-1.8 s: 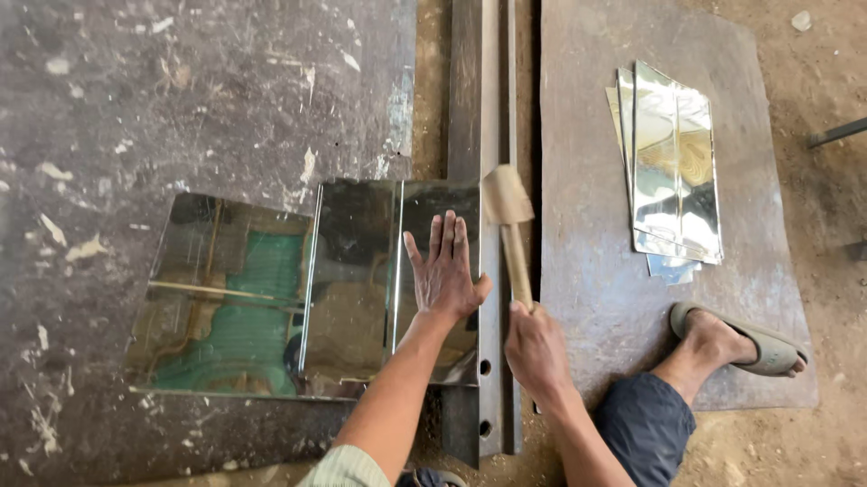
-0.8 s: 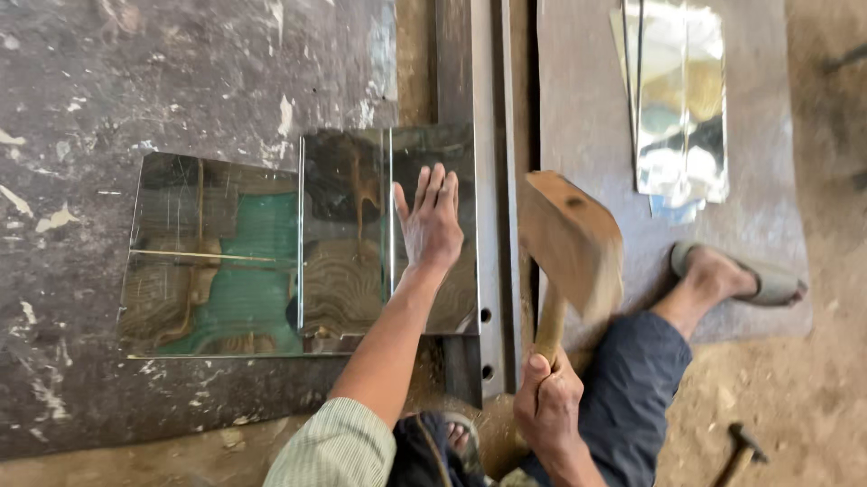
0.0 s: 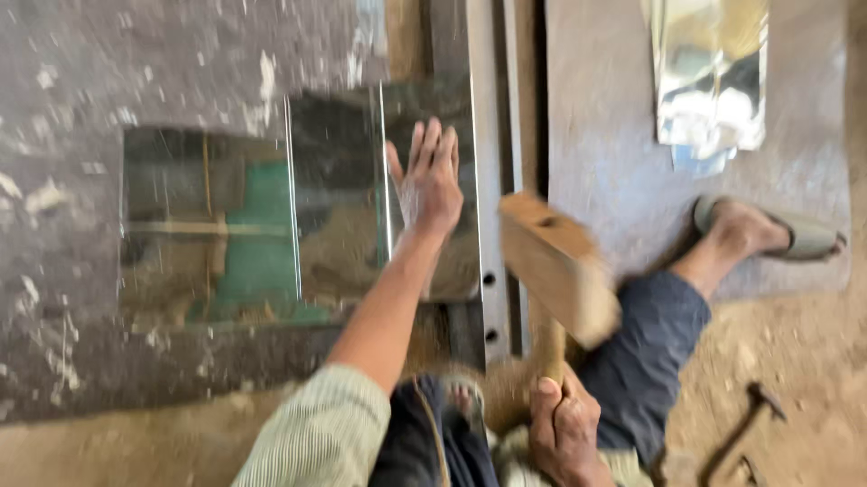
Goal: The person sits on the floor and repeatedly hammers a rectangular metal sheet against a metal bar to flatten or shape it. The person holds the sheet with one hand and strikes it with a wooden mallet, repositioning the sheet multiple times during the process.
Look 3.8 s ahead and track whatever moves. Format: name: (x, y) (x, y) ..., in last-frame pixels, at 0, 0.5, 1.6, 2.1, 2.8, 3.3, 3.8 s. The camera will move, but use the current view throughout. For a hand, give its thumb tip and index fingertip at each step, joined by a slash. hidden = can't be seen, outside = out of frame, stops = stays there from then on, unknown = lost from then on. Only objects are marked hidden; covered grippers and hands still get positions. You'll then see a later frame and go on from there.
wooden mallet: (558, 275) (526, 321) (609, 273) (551, 224) (633, 165) (613, 112) (544, 88)
left hand: (447, 151)/(448, 128) (449, 154)/(449, 131) (473, 160)/(471, 121) (470, 160)/(468, 124) stops
right hand: (542, 380)/(535, 387) (548, 414)/(543, 407) (573, 365)/(550, 383) (547, 311)/(531, 335) (555, 250)/(542, 271) (564, 206)/(544, 232) (539, 178)/(527, 212)

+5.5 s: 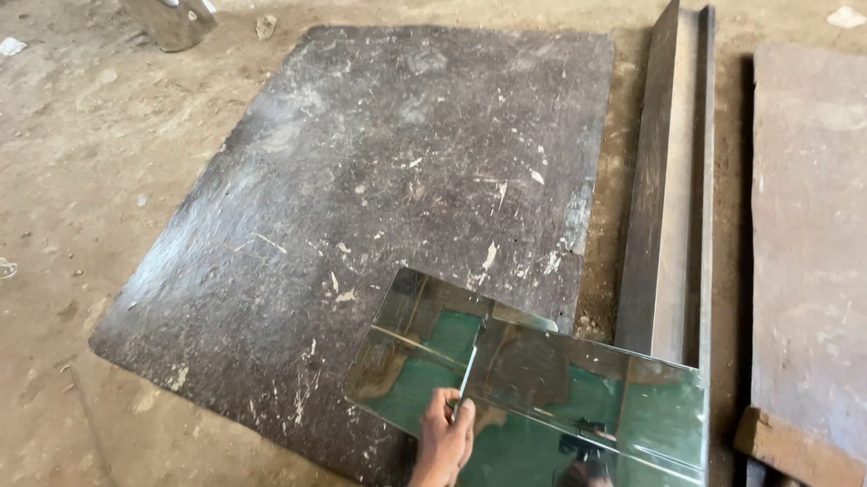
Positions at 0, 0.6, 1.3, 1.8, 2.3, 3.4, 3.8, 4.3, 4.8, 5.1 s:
wooden mallet: (802, 453) (802, 453) (802, 453) (802, 453) (838, 467) outside outside outside outside outside
shiny rectangular metal sheet: (585, 417) (551, 381) (545, 376) (550, 369) (544, 373) (553, 376) stops
left hand: (472, 402)/(467, 399) (552, 401)/(548, 373) (613, 471)/(664, 415) (610, 460)/(662, 403) (609, 450)/(655, 397) (603, 461)/(650, 406) (601, 458)/(651, 403) (603, 451)/(649, 406) (605, 455)/(654, 402) (605, 456)/(652, 399)
right hand: (674, 438)/(656, 458) (658, 410)/(643, 427) (648, 456)/outside outside (723, 450)/(725, 463) outside outside outside outside outside

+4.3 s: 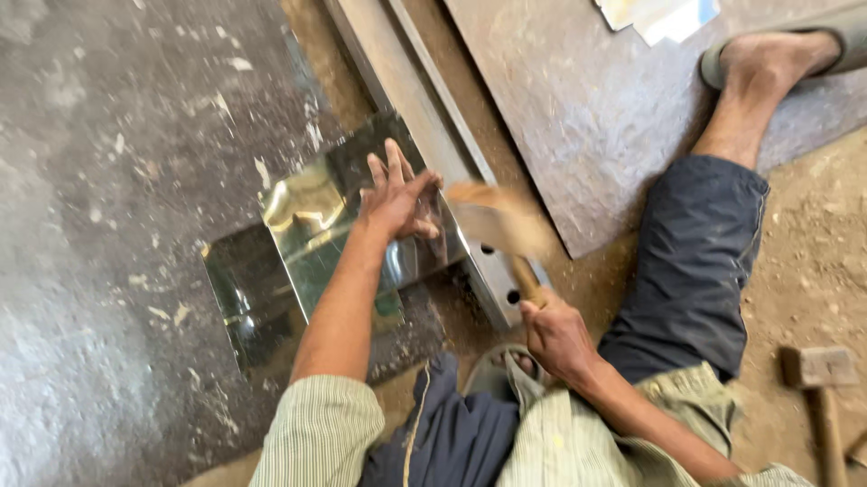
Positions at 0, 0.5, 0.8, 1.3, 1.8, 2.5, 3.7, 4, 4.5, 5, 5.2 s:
wooden mallet: (501, 225) (588, 211) (611, 202) (569, 203) (502, 188) (456, 136) (550, 81) (535, 80) (502, 89) (493, 170) (501, 185)
right hand: (534, 306)/(532, 311) (560, 307)/(555, 337) (569, 301)/(558, 330) (564, 298)/(557, 326) (534, 261)/(538, 294) (501, 202)/(512, 236) (522, 194)/(516, 227) (520, 192)/(514, 218) (518, 176)/(515, 209) (523, 234)/(530, 269) (532, 257)/(543, 289)

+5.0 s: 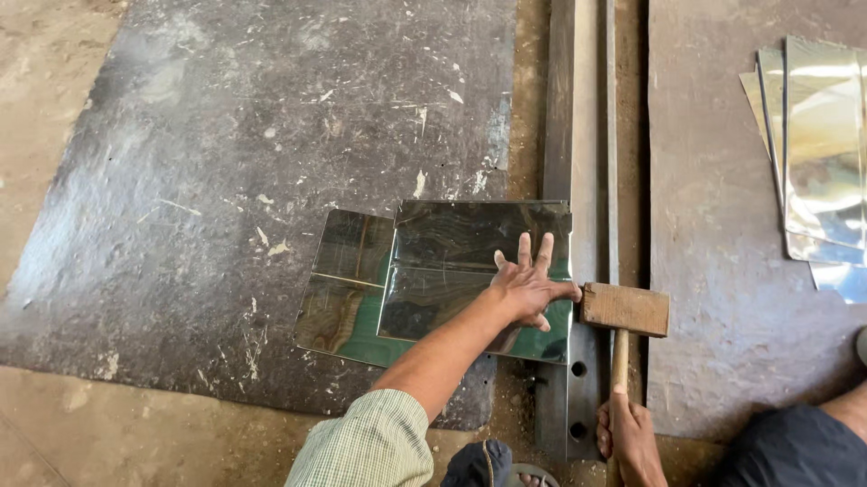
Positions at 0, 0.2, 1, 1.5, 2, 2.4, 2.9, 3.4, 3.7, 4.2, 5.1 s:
wooden mallet: (625, 313) (622, 329) (673, 324) (676, 372) (600, 296) (648, 247) (612, 335) (699, 331) (738, 360) (675, 372) (616, 343)
left hand: (542, 335)/(574, 293) (545, 338)/(578, 297) (537, 340)/(550, 254) (538, 338)/(549, 253) (541, 337)/(550, 252) (538, 338)/(550, 253) (547, 337)/(562, 255) stops
right hand: (616, 384)/(606, 420) (614, 411)/(606, 447) (625, 404)/(616, 439) (629, 447)/(613, 471) (607, 401)/(614, 412) (627, 370)/(623, 398) (605, 426)/(612, 463) (638, 404)/(614, 432) (662, 430)/(627, 443) (638, 453)/(613, 472) (615, 434)/(610, 467)

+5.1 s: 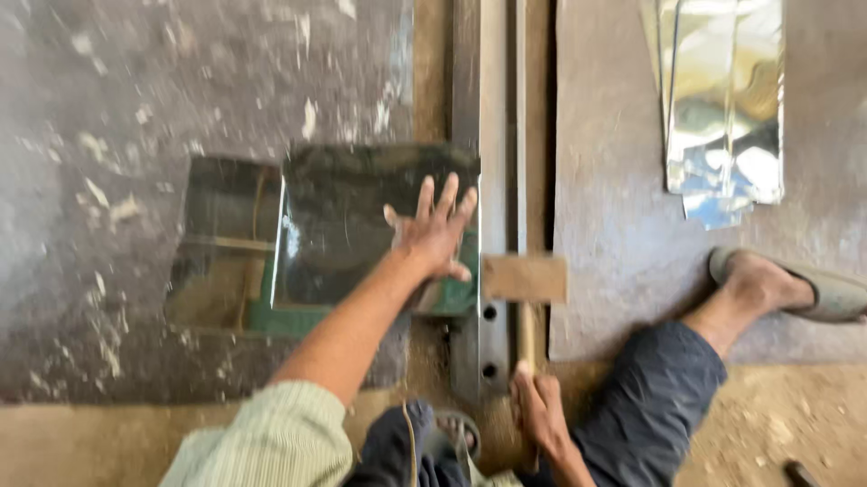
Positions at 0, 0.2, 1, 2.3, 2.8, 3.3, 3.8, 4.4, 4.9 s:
wooden mallet: (524, 281) (629, 284) (630, 253) (548, 202) (536, 252) (546, 217) (548, 200) (530, 181) (537, 199)
left hand: (466, 284)/(475, 195) (467, 282)/(473, 193) (468, 279)/(475, 188) (465, 281)/(473, 191) (495, 245)/(463, 179) (489, 247)/(456, 186) (489, 243)/(455, 179) (489, 247)/(455, 180) (466, 215)/(457, 181)
right hand: (523, 367)/(519, 397) (568, 353)/(549, 366) (573, 319)/(545, 332) (535, 281)/(524, 308) (534, 327)/(529, 363) (520, 309)/(517, 333) (529, 306)/(521, 313) (516, 279)/(517, 304) (523, 297)/(517, 316)

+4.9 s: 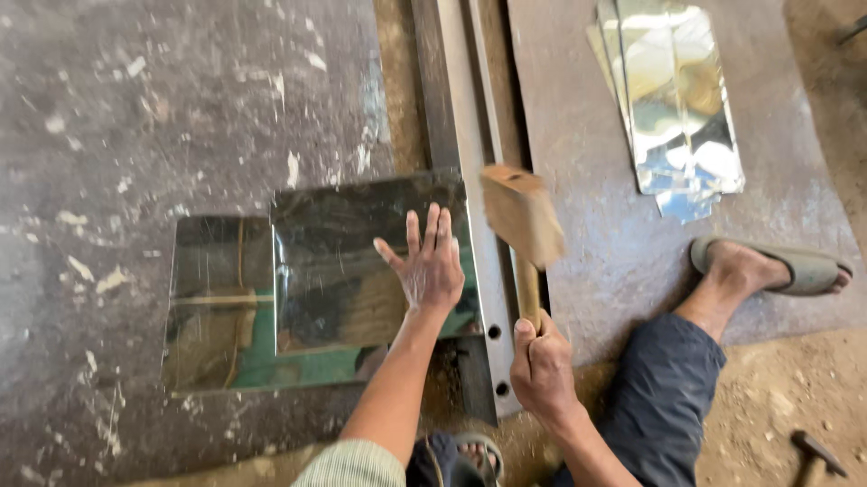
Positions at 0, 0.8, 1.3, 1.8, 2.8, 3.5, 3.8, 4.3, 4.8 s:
wooden mallet: (522, 219) (509, 276) (538, 345) (589, 366) (593, 326) (571, 324) (556, 317) (622, 291) (575, 256)
left hand: (455, 241)/(442, 211) (446, 242)/(442, 213) (446, 244)/(442, 215) (448, 243)/(441, 214) (467, 231)/(455, 200) (464, 228)/(461, 196) stops
right hand: (522, 314)/(519, 334) (523, 378)/(526, 385) (530, 415)/(532, 412) (561, 436)/(551, 442) (570, 410)/(549, 435) (558, 407)/(547, 440) (557, 396)/(546, 433) (590, 364)/(561, 386) (560, 338)/(548, 356)

